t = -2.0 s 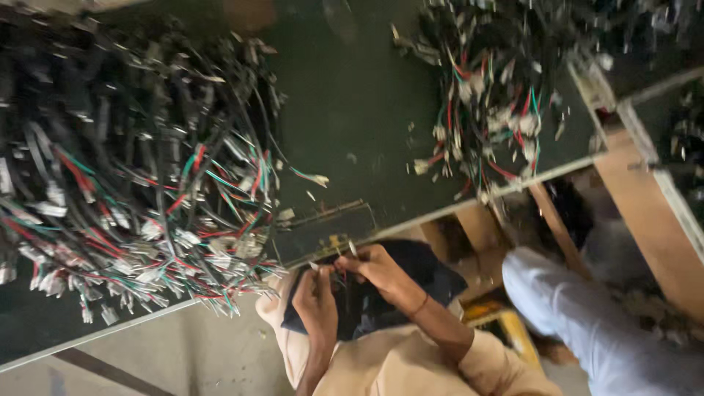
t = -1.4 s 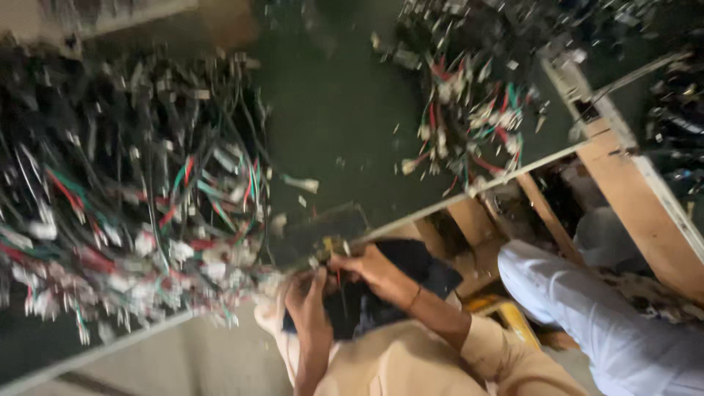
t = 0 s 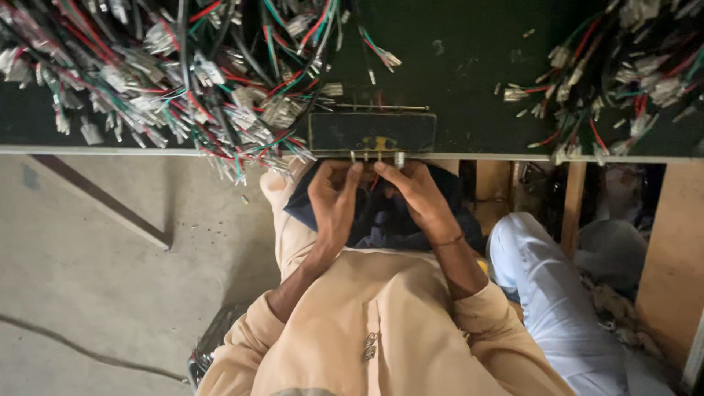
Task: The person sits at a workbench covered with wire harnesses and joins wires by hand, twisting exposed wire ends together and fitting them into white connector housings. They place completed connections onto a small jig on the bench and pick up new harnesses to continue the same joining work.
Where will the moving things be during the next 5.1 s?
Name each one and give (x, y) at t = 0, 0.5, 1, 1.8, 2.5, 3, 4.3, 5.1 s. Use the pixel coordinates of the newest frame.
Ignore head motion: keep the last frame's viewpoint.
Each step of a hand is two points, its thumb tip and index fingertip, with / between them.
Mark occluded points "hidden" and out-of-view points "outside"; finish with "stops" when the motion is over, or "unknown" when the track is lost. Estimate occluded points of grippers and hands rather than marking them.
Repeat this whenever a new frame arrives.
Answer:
black wire harness with red and green leads: (371, 198) (376, 209) (370, 206) (341, 191) (357, 187) stops
left hand: (358, 164)/(357, 165) (361, 167)/(366, 166) (353, 165)/(356, 168) (322, 172)/(320, 168) (341, 158)/(342, 155) (345, 153)/(345, 150) (345, 152)/(346, 154) (343, 166)/(352, 171)
right hand: (379, 164)/(373, 166) (382, 166)/(378, 165) (380, 165)/(376, 161) outside (362, 174)/(363, 174) (368, 157)/(359, 162) (365, 151)/(356, 155) (369, 157)/(360, 157)

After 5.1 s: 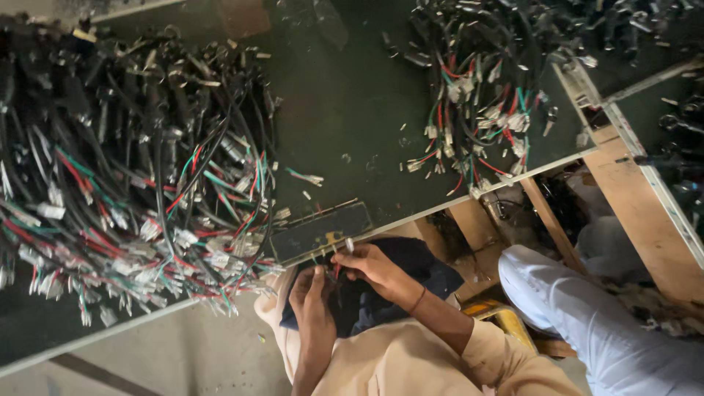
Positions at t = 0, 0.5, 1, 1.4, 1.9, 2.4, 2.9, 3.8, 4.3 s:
black wire harness with red and green leads: (337, 288) (341, 291) (346, 292) (347, 297) (348, 300) (349, 285) (349, 297) (374, 294) (357, 312)
left hand: (317, 271)/(327, 272) (320, 268)/(327, 270) (330, 269)/(337, 272) (333, 272)/(340, 275) (335, 278)/(343, 282) (339, 273)/(350, 281) (355, 306)/(350, 298) (352, 298)/(345, 306) (413, 297)/(406, 263)
right hand: (336, 255)/(331, 258) (339, 255)/(333, 258) (349, 253)/(341, 261) (355, 253)/(353, 262) (348, 256)/(356, 263) (369, 252)/(367, 255) (370, 288)/(354, 272) (425, 290)/(412, 266) (437, 292)/(424, 271)

